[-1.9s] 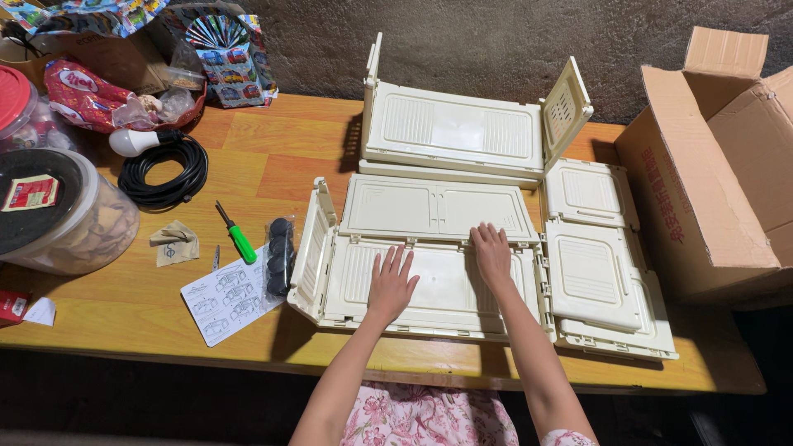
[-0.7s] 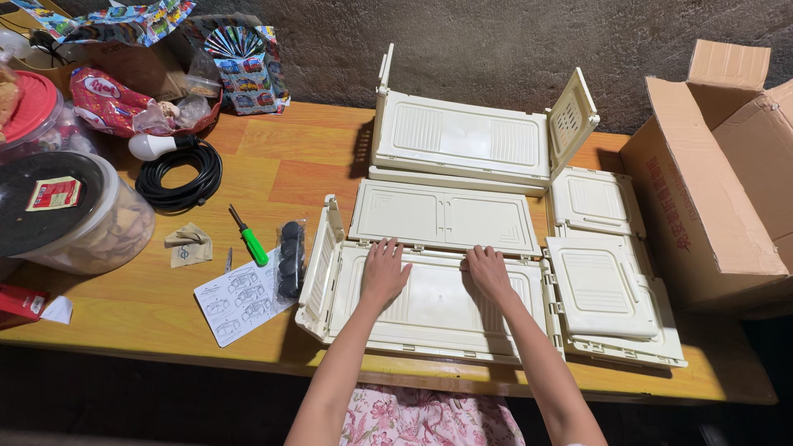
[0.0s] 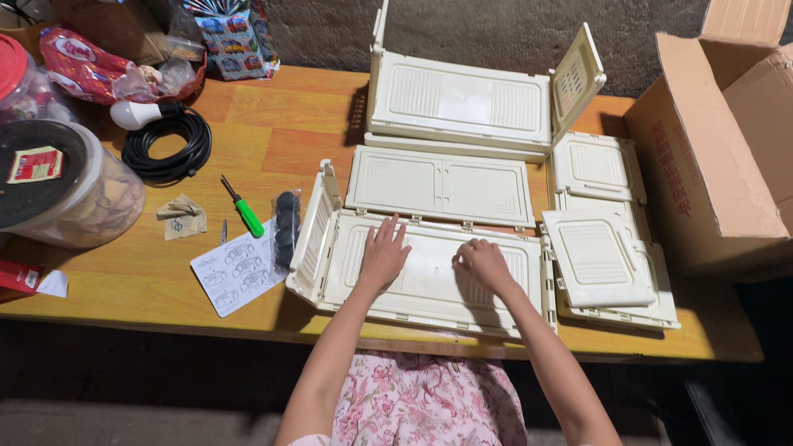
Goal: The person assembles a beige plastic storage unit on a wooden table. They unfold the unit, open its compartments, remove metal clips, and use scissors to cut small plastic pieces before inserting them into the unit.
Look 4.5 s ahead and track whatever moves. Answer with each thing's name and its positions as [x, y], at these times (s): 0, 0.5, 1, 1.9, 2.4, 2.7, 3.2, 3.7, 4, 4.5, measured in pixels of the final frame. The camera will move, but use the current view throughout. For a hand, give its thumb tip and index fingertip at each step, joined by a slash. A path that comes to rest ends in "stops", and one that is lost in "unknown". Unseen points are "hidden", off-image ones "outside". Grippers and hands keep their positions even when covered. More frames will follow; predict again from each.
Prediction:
beige folding storage unit with hinged panel: [434, 273] [434, 273] [434, 273] [437, 274] [438, 273] [434, 276] [429, 261] [426, 256] [427, 257] [437, 255]
left hand: [409, 248]/[402, 223] [420, 315]/[422, 277] [418, 316]/[422, 280] [421, 316]/[411, 302] [405, 293]/[417, 280] [404, 251]/[414, 245] [401, 217]/[404, 188] [402, 214]/[400, 181] [402, 218]/[401, 185] [405, 221]/[399, 191]
right hand: [460, 265]/[459, 261] [456, 315]/[457, 303] [466, 319]/[468, 303] [469, 320]/[466, 301] [475, 310]/[480, 295] [485, 276]/[483, 264] [487, 207]/[492, 205] [482, 188]/[491, 185] [487, 193]/[491, 178] [503, 209]/[504, 180]

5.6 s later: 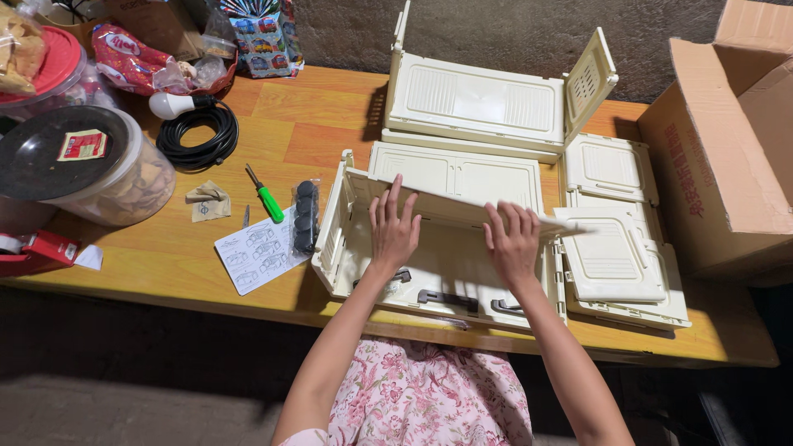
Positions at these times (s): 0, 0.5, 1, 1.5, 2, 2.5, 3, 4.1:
bunch of dark clips and handles: [447, 299] [447, 299] [445, 295] [442, 288] [463, 285] [462, 292] [516, 276] [543, 233]
left hand: [419, 218]/[413, 195] [405, 214]/[409, 199] [400, 215]/[402, 179] [405, 220]/[408, 191] [421, 230]/[420, 202] [438, 225]/[437, 195] [448, 230]/[447, 197] [438, 210]/[421, 186]
right hand: [486, 223]/[490, 204] [439, 277]/[437, 268] [411, 282]/[410, 271] [414, 285]/[419, 267] [460, 281]/[455, 277] [465, 305]/[471, 289] [510, 293]/[508, 285] [523, 244]/[526, 240]

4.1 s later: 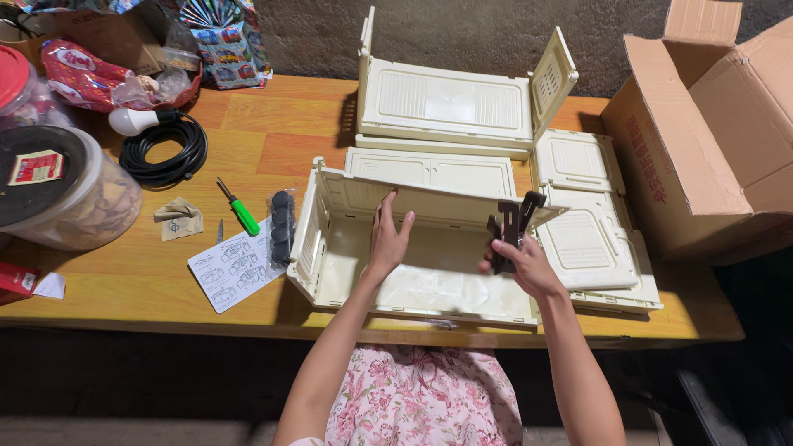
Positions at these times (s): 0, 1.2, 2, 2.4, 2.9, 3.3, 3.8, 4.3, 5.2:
beige folding storage unit with hinged panel: [425, 251] [426, 263] [420, 276] stops
beige double-door panel: [429, 171] [429, 171] [429, 171] [429, 171] [427, 173] [433, 164] [436, 172] [447, 157] [442, 258]
bunch of dark clips and handles: [511, 229] [434, 299] [462, 252] [461, 194] [446, 210] [458, 209] [468, 216] [477, 213] [467, 285]
left hand: [411, 214]/[393, 191] [394, 224]/[390, 238] [407, 219]/[403, 207] [393, 202]/[384, 191] [373, 187]/[345, 178] [362, 172]/[337, 161] [360, 181]/[341, 163] [349, 170]/[325, 144] [370, 262]/[351, 244]
right hand: [495, 241]/[497, 237] [452, 308]/[456, 294] [458, 263]/[462, 263] [463, 214]/[476, 208] [464, 222]/[465, 207] [471, 217]/[470, 201] [473, 230]/[478, 207] [483, 224]/[490, 207] [472, 305]/[487, 290]

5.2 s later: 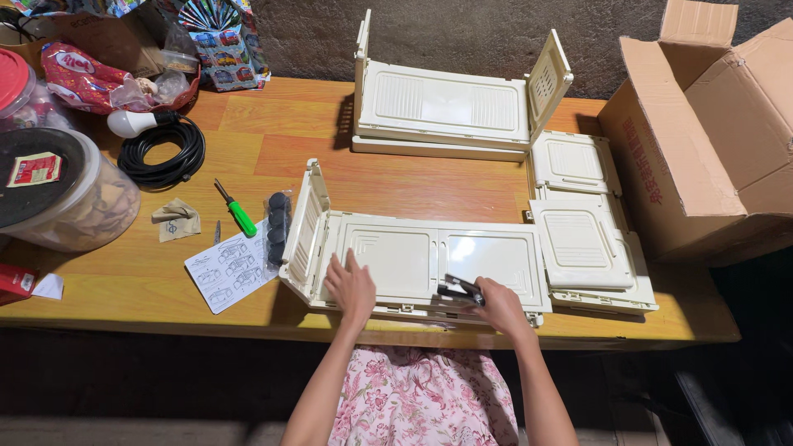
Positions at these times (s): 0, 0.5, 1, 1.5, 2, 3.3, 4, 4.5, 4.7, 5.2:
bunch of dark clips and handles: [462, 290] [438, 255] [453, 247] [422, 245] [424, 247] [438, 193] [431, 200] stops
flat dark gray clip: hidden hidden hidden hidden hidden [399, 215] [405, 186] [408, 188] [407, 186] [401, 195]
left hand: [366, 267]/[347, 249] [432, 242]/[423, 219] [421, 251]/[413, 230] [417, 245]/[420, 240] [418, 251]/[420, 239] [397, 217]/[399, 205] [396, 203]/[402, 185] [399, 207]/[405, 193] [401, 208]/[405, 191] [411, 211]/[411, 200]
right hand: [466, 310]/[482, 295] [430, 278]/[451, 271] [441, 260]/[454, 264] [426, 256]/[424, 247] [439, 249]/[432, 252] [436, 211]/[442, 202] [445, 199]/[446, 191] [465, 215]/[458, 197] [461, 217]/[456, 201] [451, 223]/[457, 221]

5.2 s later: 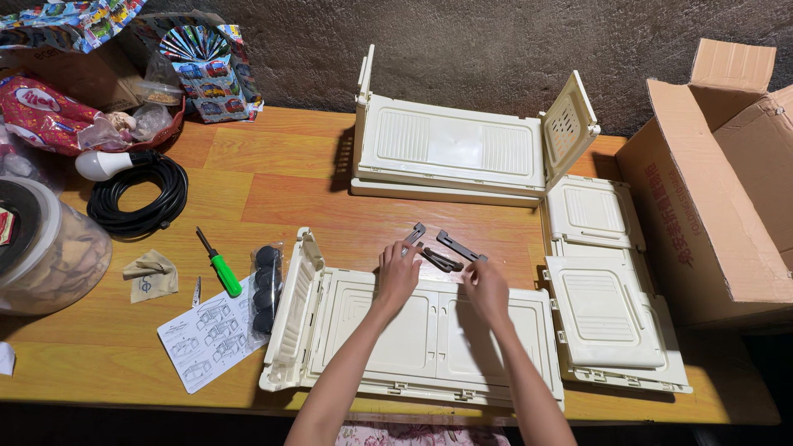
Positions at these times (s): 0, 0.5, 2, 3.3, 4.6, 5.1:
left hand: [420, 263]/[420, 250] [429, 319]/[426, 297] [435, 379]/[426, 360] [346, 332]/[347, 304] [439, 328]/[433, 304] [411, 291]/[407, 278]
right hand: [465, 276]/[471, 273] [431, 326]/[454, 323] [449, 369]/[459, 366] [490, 368]/[492, 353] [593, 377]/[629, 385] [467, 301]/[471, 283]

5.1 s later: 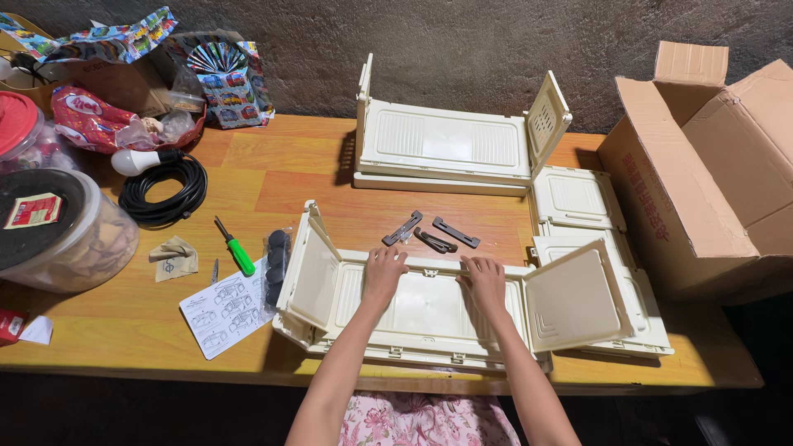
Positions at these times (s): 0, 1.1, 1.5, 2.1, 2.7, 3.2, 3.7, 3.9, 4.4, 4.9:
small white plastic pieces: hidden hidden hidden hidden [400, 243] [389, 241] [425, 259] [424, 265] [430, 283] [445, 298]
left hand: [407, 269]/[403, 257] [413, 265]/[410, 249] [415, 266]/[412, 250] [426, 271]/[413, 255] [407, 253]/[398, 252] [391, 245]/[388, 242] [351, 222]/[348, 216] [349, 225]/[346, 220] [422, 282]/[424, 277] [441, 297]/[440, 290]
right hand: [459, 276]/[462, 260] [466, 270]/[469, 255] [440, 270]/[447, 254] [434, 274]/[440, 255] [417, 235]/[418, 228] [404, 239]/[406, 233] [427, 254]/[427, 249] [436, 267]/[435, 260] [439, 293]/[441, 278] [460, 296]/[453, 291]

